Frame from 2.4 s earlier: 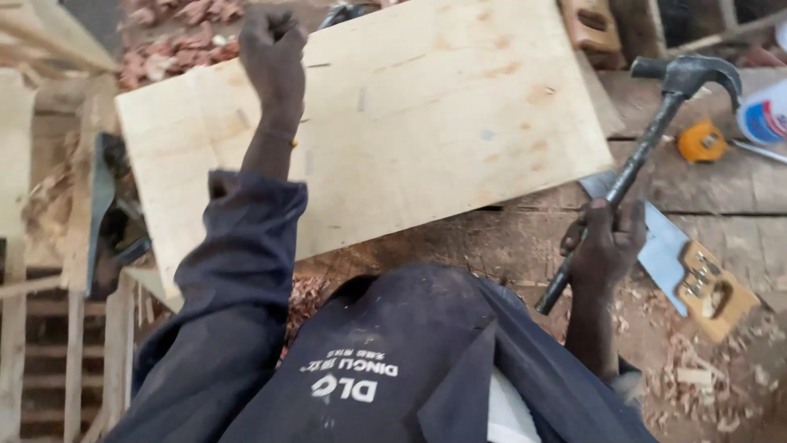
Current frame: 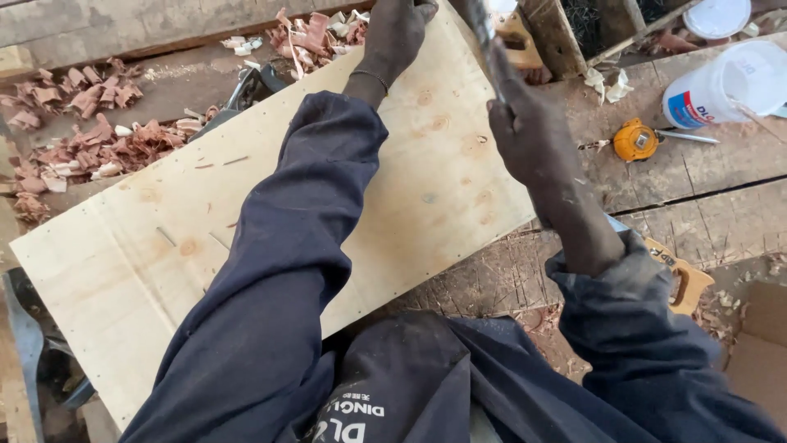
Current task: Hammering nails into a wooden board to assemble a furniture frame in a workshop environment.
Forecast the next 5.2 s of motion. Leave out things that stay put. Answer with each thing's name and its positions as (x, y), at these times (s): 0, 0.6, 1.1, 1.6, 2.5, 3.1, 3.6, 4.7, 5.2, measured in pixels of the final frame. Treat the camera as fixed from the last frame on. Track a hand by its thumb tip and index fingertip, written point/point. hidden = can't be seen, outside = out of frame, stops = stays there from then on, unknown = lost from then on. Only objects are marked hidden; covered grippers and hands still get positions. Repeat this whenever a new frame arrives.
metal claw hammer: (496, 64) (503, 65) (528, 62) (536, 67) (496, 169) (502, 185) stops
bunch of small nails: (211, 215) (211, 215) (211, 215) (211, 215) (211, 215) (211, 215) (211, 215) (231, 151) (234, 204)
left hand: (436, 2)/outside (432, 6)/(429, 8) (407, 16)/(409, 14) (419, 6)/(416, 5) (364, 16)/outside (126, 328)/(121, 338) (203, 291)/(211, 288) (156, 234)/(138, 212) (154, 285)/(153, 254)
right hand: (495, 105)/(505, 47) (503, 80)/(510, 19) (525, 66)/outside (526, 70)/(539, 4) (498, 206)/(507, 155) (431, 239)/(417, 217) (247, 265)/(248, 271) (233, 162)/(230, 155) (212, 199)/(214, 202)

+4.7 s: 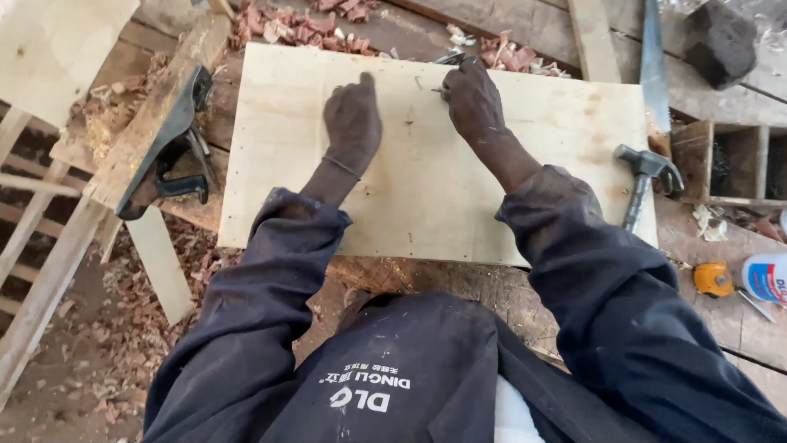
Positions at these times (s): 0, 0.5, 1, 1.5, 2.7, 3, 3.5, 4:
metal claw hammer: (636, 207) (636, 207) (636, 207) (636, 207) (636, 207) (636, 207) (636, 207) (625, 237)
bunch of small nails: (443, 89) (451, 114) (410, 129) (487, 119) (523, 225) (701, 265) hidden hidden
left hand: (360, 105)/(366, 82) (368, 128)/(374, 109) (365, 156)/(361, 141) (387, 168)/(391, 155) (550, 217)/(539, 176) (505, 213)/(494, 187) (481, 208)/(470, 186) (483, 262)/(479, 248)
right hand: (445, 95)/(449, 88) (456, 97)/(451, 101) (408, 137)/(410, 137) (487, 118)/(483, 116) (554, 209)/(537, 200) (720, 255)/(714, 258) (786, 201)/outside (610, 249)/(643, 216)

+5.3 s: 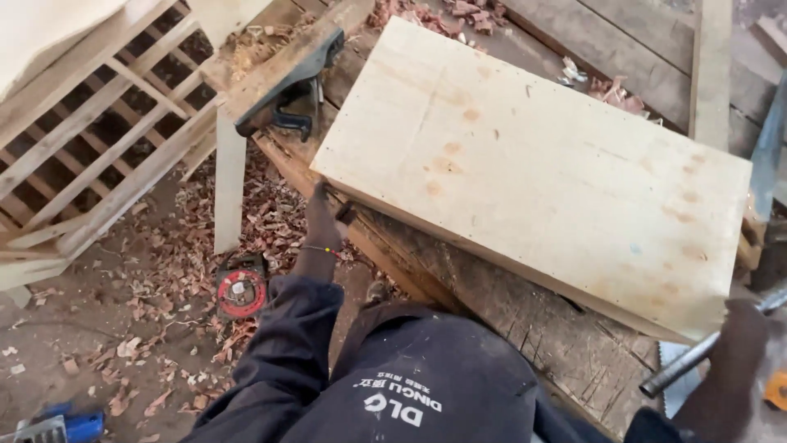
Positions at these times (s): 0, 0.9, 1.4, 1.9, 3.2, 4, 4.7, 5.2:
metal claw hammer: (726, 337) (772, 306) (671, 335) outside outside outside outside outside
wooden drawer box with plywood bottom: (535, 178) (548, 130) hidden hidden (490, 372) (481, 379) (480, 384) (483, 387)
left hand: (327, 180)/(335, 191) outside unknown
right hand: (723, 308)/(736, 303) (761, 291)/(761, 294) (642, 323)/(652, 313) outside/(764, 437) outside outside outside outside

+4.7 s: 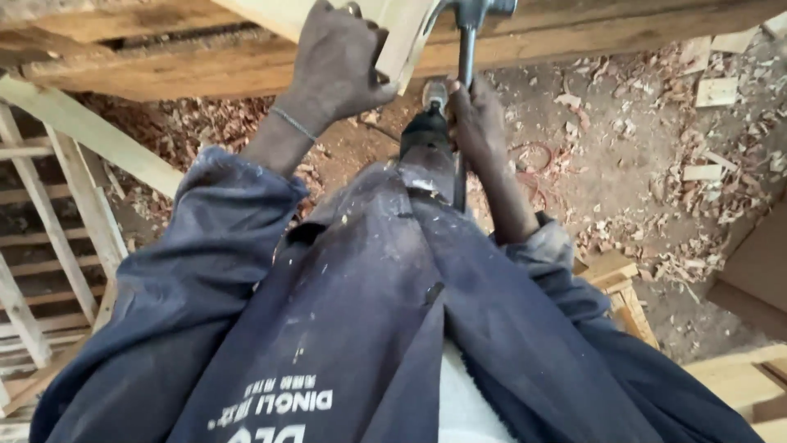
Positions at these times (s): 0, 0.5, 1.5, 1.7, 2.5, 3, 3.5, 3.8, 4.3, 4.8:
metal claw hammer: (465, 84) (444, 100) (437, 120) (451, 104) (460, 96) (466, 118) (455, 115) (454, 126) (455, 92) (460, 76)
wooden drawer box with plywood bottom: (338, 12) (353, 17) (354, 16) (361, 29) (352, 8) (352, 20) (344, 7) (342, 10) (353, 10) (353, 11)
right hand: (455, 82)/(452, 96) (441, 106)/(434, 109) (434, 121)/(433, 124) (447, 111)/(446, 104) (455, 99)/(459, 97) (465, 112)/(450, 136) (458, 118)/(448, 144) (460, 115)/(442, 140) (449, 87)/(441, 99) (462, 89)/(457, 94)

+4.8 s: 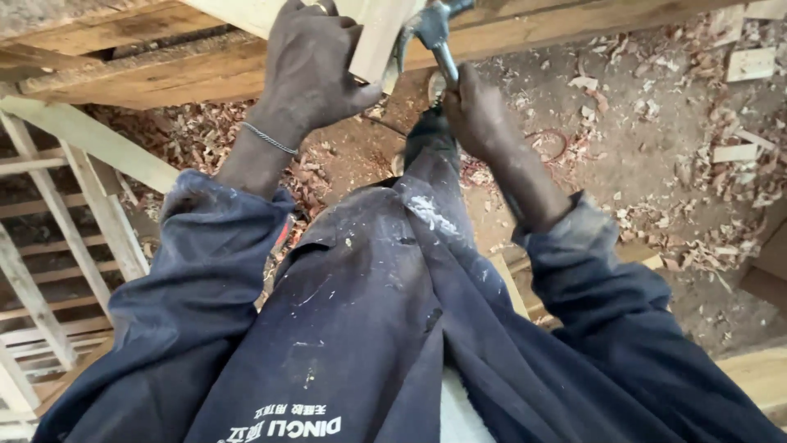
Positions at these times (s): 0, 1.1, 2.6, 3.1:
metal claw hammer: (451, 76) (450, 120) outside outside
wooden drawer box with plywood bottom: (326, 12) (326, 32) outside hidden
left hand: (379, 82)/(357, 60) (375, 84)/(355, 62) outside unknown
right hand: (453, 90)/(449, 95) (448, 120)/(450, 99) outside outside

